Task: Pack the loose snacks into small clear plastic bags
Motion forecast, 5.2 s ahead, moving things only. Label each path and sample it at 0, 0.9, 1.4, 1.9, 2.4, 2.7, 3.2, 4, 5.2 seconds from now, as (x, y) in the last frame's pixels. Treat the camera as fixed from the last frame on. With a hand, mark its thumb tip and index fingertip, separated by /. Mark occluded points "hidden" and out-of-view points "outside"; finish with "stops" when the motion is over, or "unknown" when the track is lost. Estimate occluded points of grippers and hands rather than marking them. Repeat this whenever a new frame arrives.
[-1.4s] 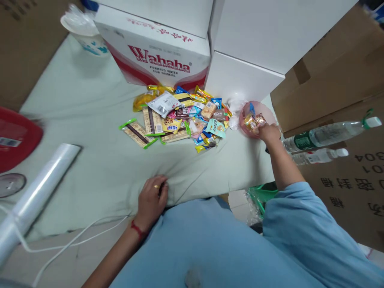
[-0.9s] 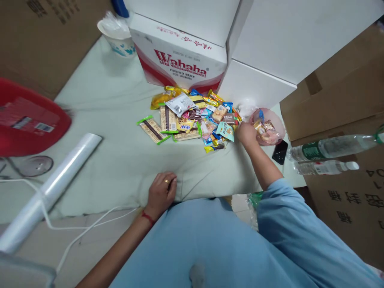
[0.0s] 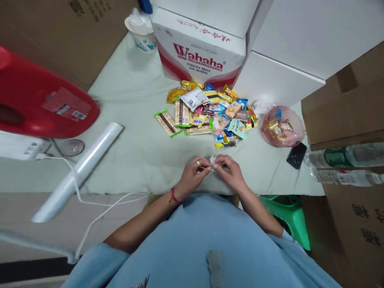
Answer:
crumpled clear plastic bag: (213, 162) (207, 162) (203, 164) (203, 165) (209, 155) (204, 158) (200, 159) (196, 167) (204, 168)
left hand: (212, 168)/(210, 169) (199, 162)/(196, 162) (195, 158)/(189, 161) (188, 156)/(184, 153) (196, 158)/(190, 161) (180, 155)/(173, 158) (180, 157)/(176, 160) (173, 158)/(171, 160) (189, 184)/(193, 165)
right hand: (215, 165)/(215, 165) (218, 160)/(218, 163) (209, 170)/(212, 160) (219, 154)/(221, 158) (216, 159)/(222, 148) (225, 162)/(226, 158) (197, 171)/(196, 165) (223, 143)/(226, 148) (204, 133)/(200, 129)

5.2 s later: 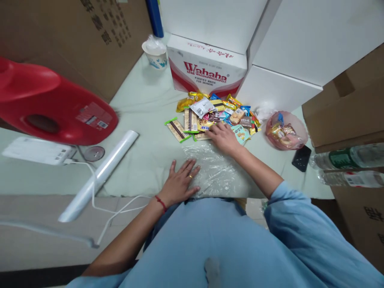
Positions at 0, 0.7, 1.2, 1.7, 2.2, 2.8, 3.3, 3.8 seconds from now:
crumpled clear plastic bag: (213, 170) (213, 174) (211, 173) (210, 172) (209, 173) (213, 169) (210, 161) (209, 161)
green-edged cracker packet: (204, 135) (217, 164) (216, 168) (221, 169) (212, 166) stops
left hand: (198, 187)/(202, 168) (199, 186)/(201, 166) (192, 192)/(195, 165) (193, 184)/(194, 163) (182, 189)/(194, 175) (189, 177)/(192, 166) (185, 157)/(180, 155) (186, 160)/(182, 147)
right hand: (212, 137)/(208, 134) (228, 168)/(221, 165) (222, 174)/(217, 160) (225, 175)/(221, 162) (222, 182)/(219, 166) (238, 171)/(237, 175) (233, 149)/(232, 149) (213, 149)/(209, 152)

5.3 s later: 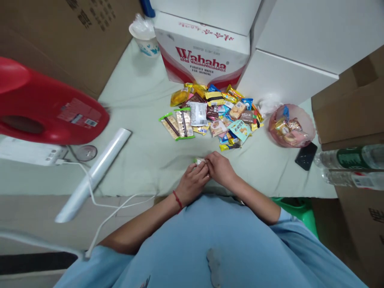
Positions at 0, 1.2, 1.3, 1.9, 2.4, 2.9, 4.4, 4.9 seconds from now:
crumpled clear plastic bag: (202, 163) (294, 120) (291, 119) (294, 122) stops
green-edged cracker packet: (201, 163) (294, 120) (291, 119) (294, 122) stops
crumpled clear plastic bag: hidden hidden hidden (265, 105) (227, 155) (216, 151) (209, 144) (210, 143)
white paper cup with blue print: (146, 40) (146, 40) (146, 40) (146, 40) (146, 40) (146, 40) (143, 33) (158, 38)
bunch of crumpled clear plastic bags: (143, 26) (143, 26) (143, 26) (143, 26) (143, 26) (143, 26) (140, 21) (151, 21)
left hand: (204, 176)/(212, 174) (185, 172)/(183, 164) (185, 172)/(184, 164) (184, 174)/(186, 169) (211, 170)/(215, 162) (212, 159)/(214, 160) (157, 45)/(148, 37) unknown
right hand: (208, 160)/(205, 163) (292, 116)/(294, 119) (291, 118)/(293, 120) (263, 115)/(263, 116) (233, 149)/(235, 153) (217, 154)/(219, 152) (209, 152)/(206, 152) (210, 152)/(207, 152)

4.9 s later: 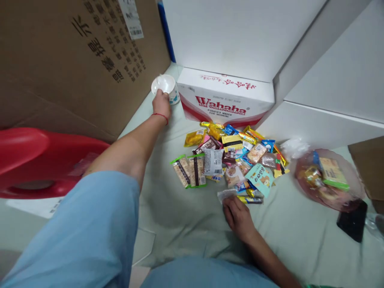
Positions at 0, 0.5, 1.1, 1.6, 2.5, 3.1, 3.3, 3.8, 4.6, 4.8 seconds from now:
crumpled clear plastic bag: (226, 195) (221, 206) (222, 196) (222, 196) (222, 196) (222, 196) (222, 196) (216, 214) (226, 222) (218, 215)
white paper cup with blue print: (181, 94) (206, 112) (260, 234) (253, 225) (259, 252) (259, 251) (256, 241) (306, 218) (308, 222) (308, 224)
bunch of crumpled clear plastic bags: (176, 79) (196, 89) (258, 233) (247, 217) (303, 141) (292, 153) stops
right hand: (227, 206)/(222, 206) (224, 225)/(218, 219) (259, 238)/(249, 214) (245, 228)/(242, 207) (300, 133)/(307, 129) (307, 209)/(305, 193) (271, 277)/(260, 259) (300, 227)/(300, 215) (238, 237)/(236, 231) (274, 222)/(277, 206)

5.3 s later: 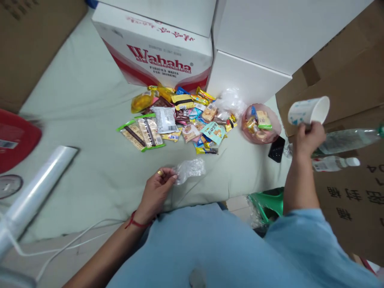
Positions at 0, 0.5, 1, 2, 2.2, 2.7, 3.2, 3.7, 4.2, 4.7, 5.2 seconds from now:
crumpled clear plastic bag: (190, 170) (180, 161) (177, 168) (185, 170) (186, 171) (183, 172) (192, 171) (195, 173) (200, 168) (204, 164) (200, 165)
white paper cup with blue print: (308, 112) (274, 101) stops
left hand: (179, 175)/(174, 174) (177, 174)/(169, 174) (163, 169)/(164, 166) (182, 164)/(178, 167) (175, 164)/(172, 166) (164, 158)/(168, 160) (183, 157)/(183, 158) (175, 170)/(173, 171) (190, 164)/(192, 163) (181, 164)/(180, 158) (188, 159)/(185, 162)
right hand: (301, 125)/(300, 127) (193, 163)/(195, 165) (189, 167)/(193, 167) (187, 162)/(187, 162) (191, 158)/(194, 157) (197, 159)/(200, 158) (198, 160)/(201, 159) (202, 156)/(206, 156) (203, 155)/(207, 154) (210, 155)/(214, 153) (218, 154)/(219, 151)

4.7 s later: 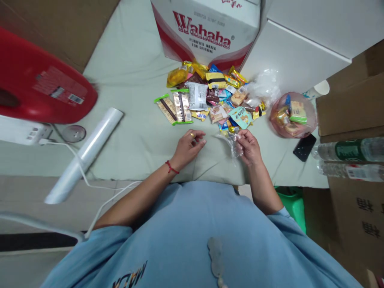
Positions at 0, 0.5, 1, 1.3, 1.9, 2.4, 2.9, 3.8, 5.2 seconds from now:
crumpled clear plastic bag: (229, 145) (225, 145) (215, 143) (212, 142) (216, 146) (226, 146) (226, 146) (222, 148) (227, 150)
left hand: (207, 142)/(206, 136) (215, 138)/(211, 141) (210, 139)/(209, 143) (202, 135)/(203, 142) (205, 139)/(202, 139) (192, 135)/(190, 136) (214, 130)/(212, 140) (192, 135)/(185, 140) (208, 136)/(202, 142)
right hand: (238, 137)/(240, 137) (244, 138)/(245, 135) (224, 134)/(225, 136) (221, 137)/(223, 146) (231, 134)/(233, 136) (242, 135)/(244, 137) (240, 141)/(242, 143) (251, 144)/(252, 146) (263, 147)/(260, 147)

